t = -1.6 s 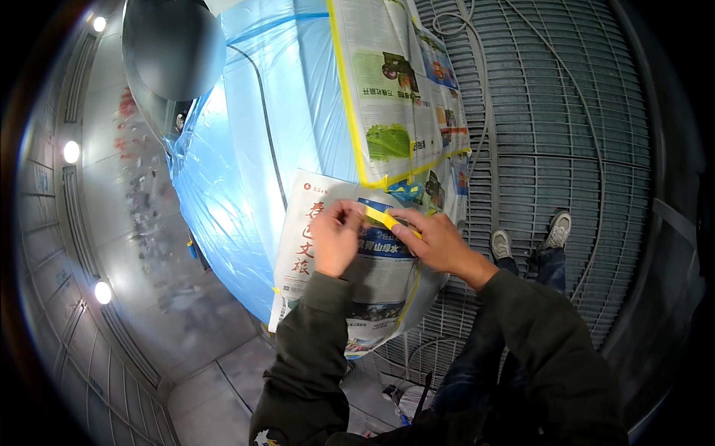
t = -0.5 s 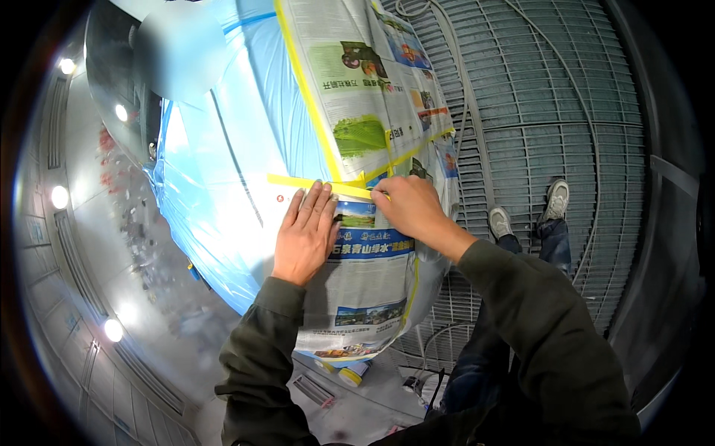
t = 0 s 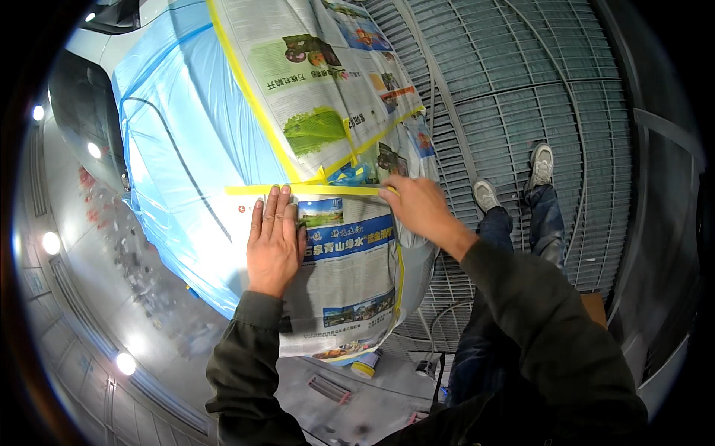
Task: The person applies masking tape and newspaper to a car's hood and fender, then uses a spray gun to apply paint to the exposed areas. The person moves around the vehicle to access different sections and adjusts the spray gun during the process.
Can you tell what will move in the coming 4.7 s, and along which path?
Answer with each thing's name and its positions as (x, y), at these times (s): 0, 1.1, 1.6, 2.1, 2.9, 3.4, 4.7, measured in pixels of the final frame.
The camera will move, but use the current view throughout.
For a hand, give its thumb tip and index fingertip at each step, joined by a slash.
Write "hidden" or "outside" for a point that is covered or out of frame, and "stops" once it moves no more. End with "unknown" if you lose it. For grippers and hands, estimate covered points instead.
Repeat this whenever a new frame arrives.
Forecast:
left hand: (298, 230)/(291, 201) (358, 231)/(349, 194) (361, 232)/(351, 196) (381, 227)/(371, 194) (381, 228)/(371, 194) (389, 228)/(380, 191) (309, 230)/(288, 196)
right hand: (380, 197)/(385, 191) (378, 190)/(377, 183) (386, 183)/(394, 186) (379, 189)/(384, 188) (446, 175)/(453, 180) (512, 206)/(515, 207) (561, 204)/(566, 205)

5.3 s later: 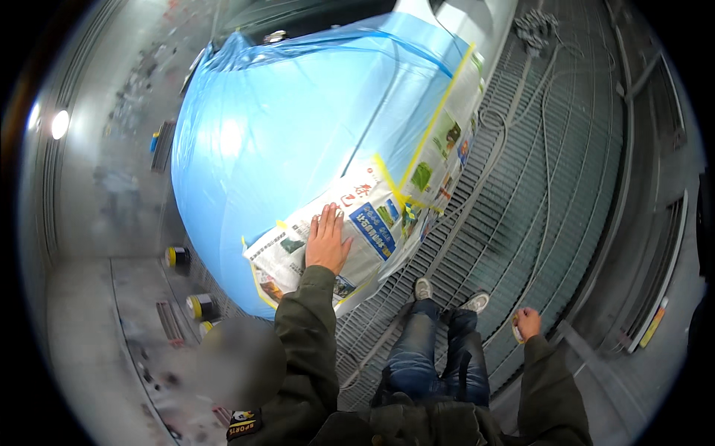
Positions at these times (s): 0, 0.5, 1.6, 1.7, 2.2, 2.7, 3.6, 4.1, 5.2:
yellow masking tape roll: (517, 330) (523, 318) (333, 247) (319, 246) (310, 235) (321, 200) (384, 210) (530, 294) (466, 206)
left hand: (350, 239)/(338, 214) (294, 266)/(276, 252) (272, 235)/(275, 242) (279, 237)/(281, 239) (294, 237)/(297, 237) (273, 237)/(272, 241) (306, 216)/(297, 228) (311, 214)/(297, 221) (435, 177)/(458, 183)
right hand: (519, 311)/(517, 315) (520, 296)/(517, 299) (331, 247)/(329, 235) (318, 247)/(316, 230) (303, 237)/(309, 227) (315, 202)/(325, 198) (369, 185)/(379, 199) (526, 274)/(527, 284) (427, 77)/(429, 67)

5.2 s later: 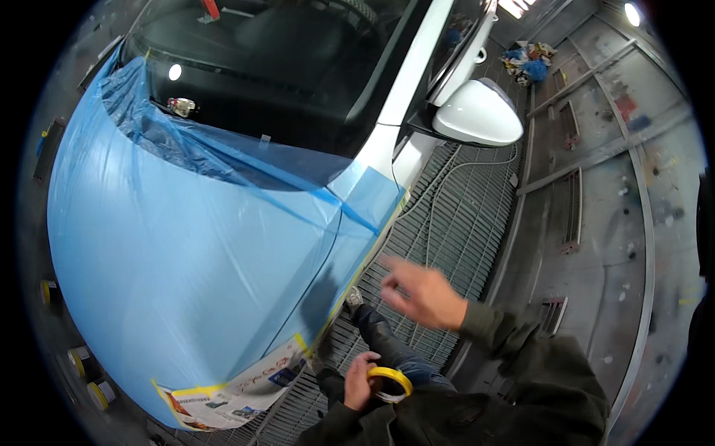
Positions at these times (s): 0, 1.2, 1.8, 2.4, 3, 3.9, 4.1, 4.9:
yellow masking tape roll: (389, 384) (420, 331) (415, 377) outside outside outside outside outside
left hand: (361, 356)/(379, 357) (391, 315)/(413, 321) (380, 359)/(400, 355) outside outside outside outside outside
right hand: (387, 297)/(387, 275) (350, 178)/(371, 167) (403, 239)/(405, 237) (375, 399)/(374, 393) (327, 411)/(328, 406) outside outside outside

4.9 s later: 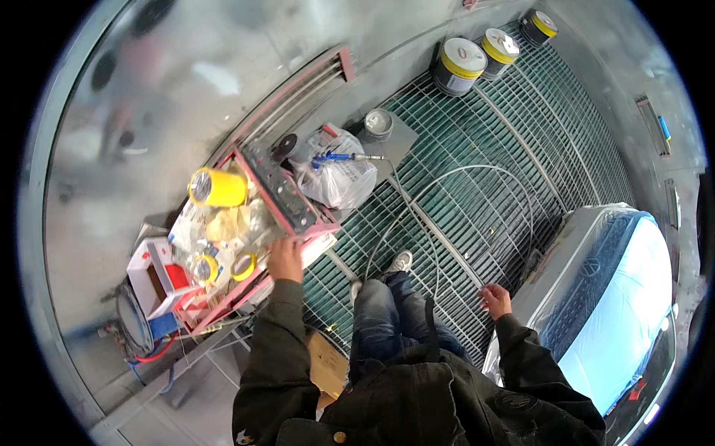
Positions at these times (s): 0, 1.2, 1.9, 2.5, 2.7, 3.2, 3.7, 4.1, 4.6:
blue spray gun with grey cup: (321, 159) (325, 166) (388, 174) (520, 198) (540, 192) (594, 148) (626, 115) (658, 149) (675, 195)
grey air hose: (430, 240) (430, 240) (482, 257) (457, 374) (441, 379) (489, 371) (542, 299) (565, 224) (605, 146)
left hand: (298, 244)/(294, 241) (305, 173)/(310, 167) (362, 182)/(366, 175) (482, 197)/(489, 198) (515, 202)/(520, 209) (566, 136)/(576, 141) (549, 138)/(557, 145) (575, 138)/(578, 149) (588, 131)/(587, 140)
right hand: (485, 290)/(481, 292) (434, 315)/(430, 322) (462, 279)/(463, 276) (467, 208)/(482, 189) (488, 193)/(493, 181) (563, 151)/(580, 158) (606, 117)/(620, 128) (647, 141)/(656, 162) (664, 181)/(670, 203)

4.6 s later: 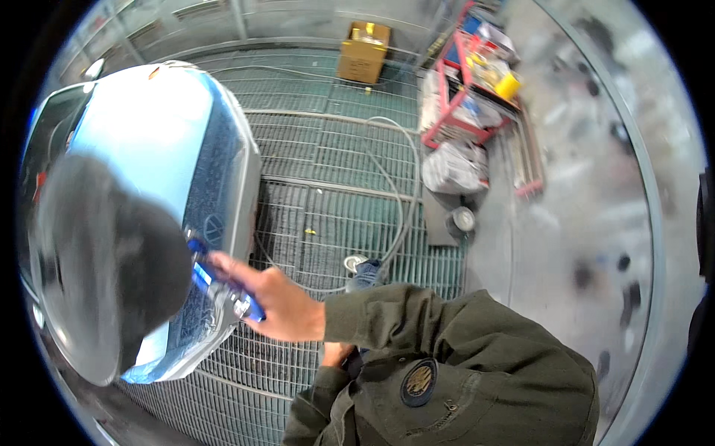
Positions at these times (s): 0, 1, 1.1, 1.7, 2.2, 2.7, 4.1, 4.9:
blue spray gun with grey cup: (208, 275) outside outside outside outside outside hidden outside
grey air hose: (395, 240) (393, 436) (389, 444) outside outside outside outside outside
left hand: (359, 328)/(352, 316) (322, 445)/outside outside outside outside outside outside outside
right hand: (238, 309)/(215, 253) outside outside outside outside outside outside outside

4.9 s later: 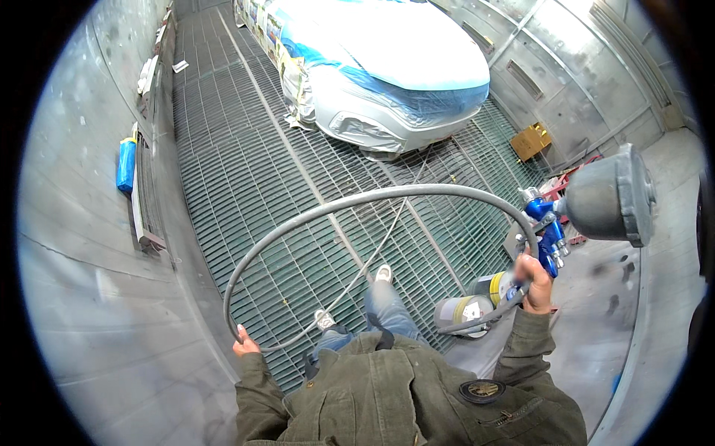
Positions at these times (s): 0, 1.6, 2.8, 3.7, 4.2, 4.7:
blue spray gun with grey cup: (547, 222) (494, 223) (489, 221) (477, 241) (409, 187) (358, 129)
grey air hose: (369, 196) (330, 178) (285, 142) (274, 246) (253, 165) (230, 46)
left hand: (238, 325)/(250, 340) (153, 376)/(176, 403) unknown
right hand: (524, 259)/(522, 264) (481, 252)/(480, 256) (474, 249)/(476, 249) (467, 262)/(468, 241) (405, 209)/(407, 182) (344, 139)/(354, 127)

